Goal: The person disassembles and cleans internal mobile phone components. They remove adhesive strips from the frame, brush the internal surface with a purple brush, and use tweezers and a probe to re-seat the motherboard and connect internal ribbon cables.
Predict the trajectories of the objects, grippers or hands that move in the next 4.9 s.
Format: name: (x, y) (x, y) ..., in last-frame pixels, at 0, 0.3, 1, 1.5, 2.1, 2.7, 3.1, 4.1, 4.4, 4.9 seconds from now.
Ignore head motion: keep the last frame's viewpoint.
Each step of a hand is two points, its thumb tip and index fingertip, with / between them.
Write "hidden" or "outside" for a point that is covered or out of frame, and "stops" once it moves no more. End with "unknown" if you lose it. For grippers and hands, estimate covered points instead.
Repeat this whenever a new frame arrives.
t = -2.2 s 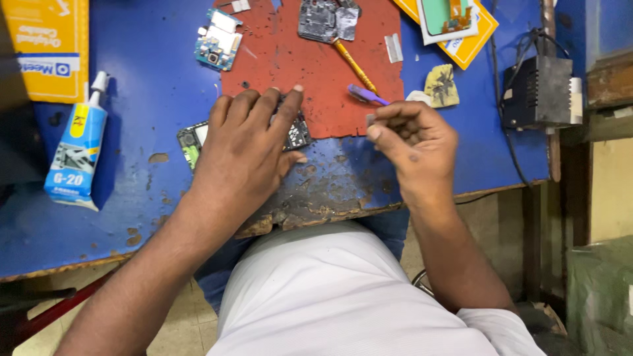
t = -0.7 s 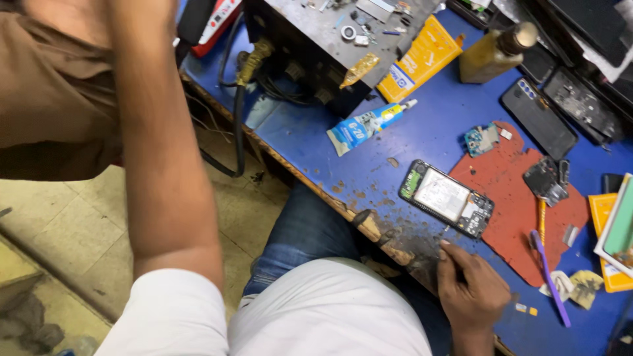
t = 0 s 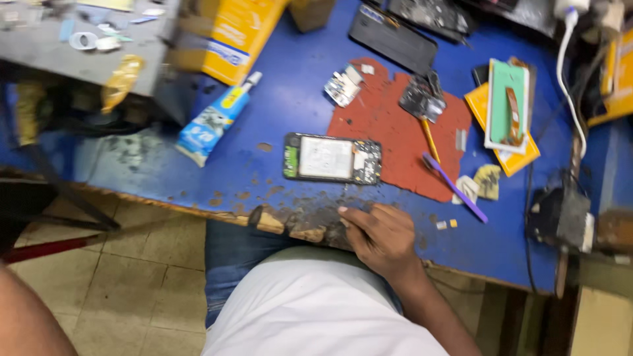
black phone frame with battery: (332, 159) (332, 159) (332, 159) (332, 159) (332, 159) (332, 159) (332, 159) (346, 157) (350, 156) (357, 155)
small razor blade piece: hidden hidden hidden hidden hidden hidden (398, 183) (418, 189) (420, 187) (398, 194)
metal tweezers: hidden hidden (440, 186) (409, 188) hidden hidden (458, 179) (474, 187) stops
left hand: (132, 53)/(125, 50) (285, 159)/(275, 153) (378, 187)/(394, 167) (394, 193)/(391, 192) (424, 211)/(423, 210) (436, 222)/(435, 217) (402, 193)/(406, 177) (381, 187)/(406, 133) (379, 183)/(405, 135) (393, 195)/(395, 193)
right hand: (349, 216)/(347, 210) (397, 209)/(411, 202) (439, 206)/(433, 189) (408, 203)/(403, 183) (430, 217)/(431, 209) (456, 227)/(443, 244) (453, 194)/(463, 181) (421, 201)/(422, 185) (420, 200)/(424, 184) (420, 200)/(430, 192)

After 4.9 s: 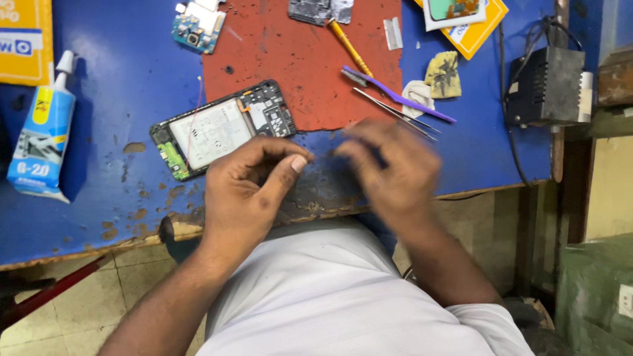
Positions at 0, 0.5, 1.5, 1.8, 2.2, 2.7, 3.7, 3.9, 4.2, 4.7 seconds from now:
black phone frame with battery: (223, 130) (223, 130) (223, 130) (223, 130) (223, 130) (223, 130) (268, 82) (272, 94) (254, 106) (243, 129)
small razor blade piece: (310, 158) hidden hidden hidden hidden hidden hidden hidden hidden (255, 145)
metal tweezers: (396, 113) (360, 133) (335, 176) (344, 175) (397, 111) (418, 117) stops
left hand: (302, 162)/(306, 157) (307, 161)/(309, 155) (321, 185)/(322, 185) (333, 185)/(328, 184) (322, 164)/(323, 142) (317, 165)/(312, 129) (284, 120)/outside (265, 124)/(223, 15) (228, 157)/(203, 45) (170, 182)/(176, 78)
right hand: (346, 150)/(352, 137) (369, 146)/(366, 135) (348, 177)/(342, 181) (348, 182)/(343, 194) (405, 122)/(407, 105) (370, 161)/(372, 153) (365, 153)/(367, 143) (369, 158)/(371, 149) (361, 150)/(362, 138) (267, 149)/(264, 137)

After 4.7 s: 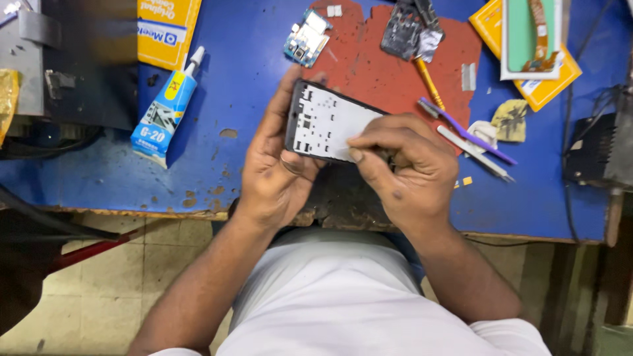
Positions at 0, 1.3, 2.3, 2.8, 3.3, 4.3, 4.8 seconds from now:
black phone frame with battery: (346, 129) (319, 147) (321, 152) (320, 151) (320, 154) (314, 146) (314, 145)
small razor blade piece: (348, 144) (308, 133) (313, 130) (312, 133) (317, 123) (309, 122) (308, 127)
left hand: (294, 159)/(296, 75) (293, 170)/(311, 110) (302, 175)/(313, 118) (300, 175)/(310, 115) (304, 178)/(312, 121) (297, 169)/(308, 110) (295, 166)/(310, 108)
right hand: (357, 150)/(360, 139) (322, 132)/(322, 122) (326, 130)/(327, 119) (323, 134)/(326, 124) (326, 127)/(331, 117) (320, 128)/(319, 116) (322, 133)/(321, 121)

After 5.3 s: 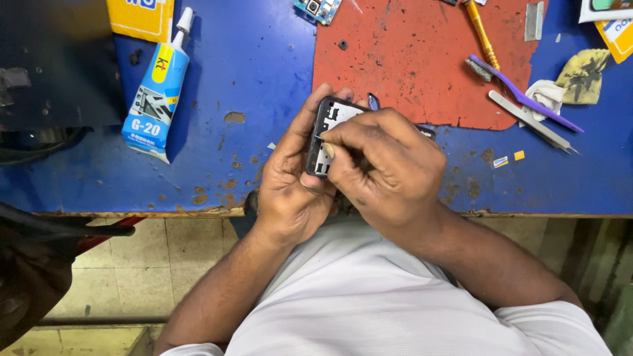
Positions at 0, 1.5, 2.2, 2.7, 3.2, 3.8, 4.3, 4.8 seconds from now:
black phone frame with battery: (354, 133) (360, 142) (332, 187) (329, 190) (329, 185) (332, 191) (328, 189) (332, 194)
small razor blade piece: (319, 139) (313, 176) (307, 124) (306, 130) (315, 126) (306, 126) (310, 137) (304, 128)
left hand: (313, 174)/(324, 88) (315, 174)/(331, 95) (278, 134)/(334, 97) (279, 134)/(337, 103) (277, 129)/(339, 102) (284, 127)/(339, 100) (280, 125)/(342, 98) (289, 131)/(338, 105)
right hand: (334, 145)/(337, 133) (324, 173)/(327, 166) (321, 130)/(324, 119) (316, 135)/(319, 124) (326, 135)/(326, 125) (319, 123)/(319, 118) (324, 137)/(322, 127) (318, 123)/(315, 113)

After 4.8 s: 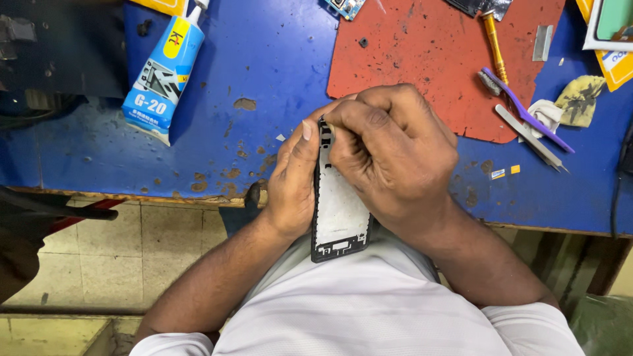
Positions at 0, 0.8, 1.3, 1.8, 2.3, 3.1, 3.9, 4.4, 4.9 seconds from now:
black phone frame with battery: (339, 192) (353, 172) (355, 128) (364, 126) (361, 126) (351, 124) (349, 120) (341, 183) (337, 181)
small razor blade piece: (324, 121) (351, 121) (330, 133) (323, 148) (317, 157) (327, 135) (319, 151) (322, 107) (326, 109)
left hand: (304, 123)/(352, 104) (296, 145)/(344, 93) (310, 163)/(336, 81) (313, 163)/(335, 81) (313, 159)/(338, 87) (314, 159)/(337, 86) (305, 150)/(355, 94) (297, 104)/(359, 84) (302, 101)/(360, 88)
right hand: (337, 118)/(339, 107) (364, 126)/(371, 114) (342, 139)/(347, 130) (328, 152)/(338, 141) (324, 159)/(332, 152) (332, 141)/(344, 134) (329, 148)/(335, 140) (335, 113)/(341, 106) (342, 114)/(342, 107)

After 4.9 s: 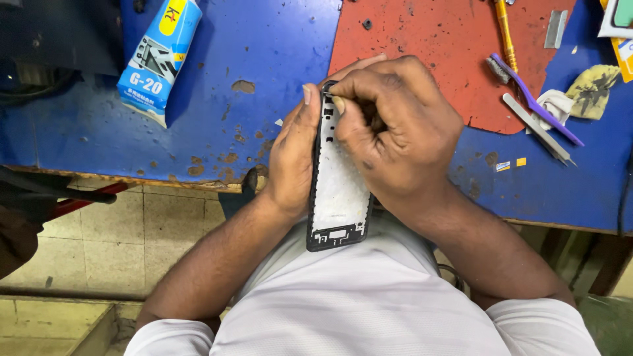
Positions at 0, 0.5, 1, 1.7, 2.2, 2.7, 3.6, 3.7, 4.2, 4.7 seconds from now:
black phone frame with battery: (339, 170) (337, 168) (339, 159) (343, 152) (342, 149) (341, 146) (342, 152) (352, 154) (464, 117) (412, 139)
small razor blade piece: (328, 94) (323, 129) (318, 153) (311, 195) (306, 224) (303, 234) (397, 197) (398, 210) (465, 187) (477, 169)
left hand: (304, 85)/(365, 74) (304, 77)/(372, 75) (306, 74)/(376, 81) (304, 71)/(371, 78) (300, 66)/(367, 69) (301, 64)/(369, 71) (317, 54)/(389, 67) (339, 46)/(412, 66) (392, 175)/(378, 71) (368, 197)/(351, 84)
right hand: (345, 99)/(346, 92) (337, 135)/(336, 123) (333, 154)/(332, 144) (326, 196)/(322, 189) (319, 222)/(314, 217) (317, 229)/(314, 229) (404, 197)/(407, 185) (409, 208)/(410, 193) (470, 195)/(469, 185) (467, 171)/(466, 164)

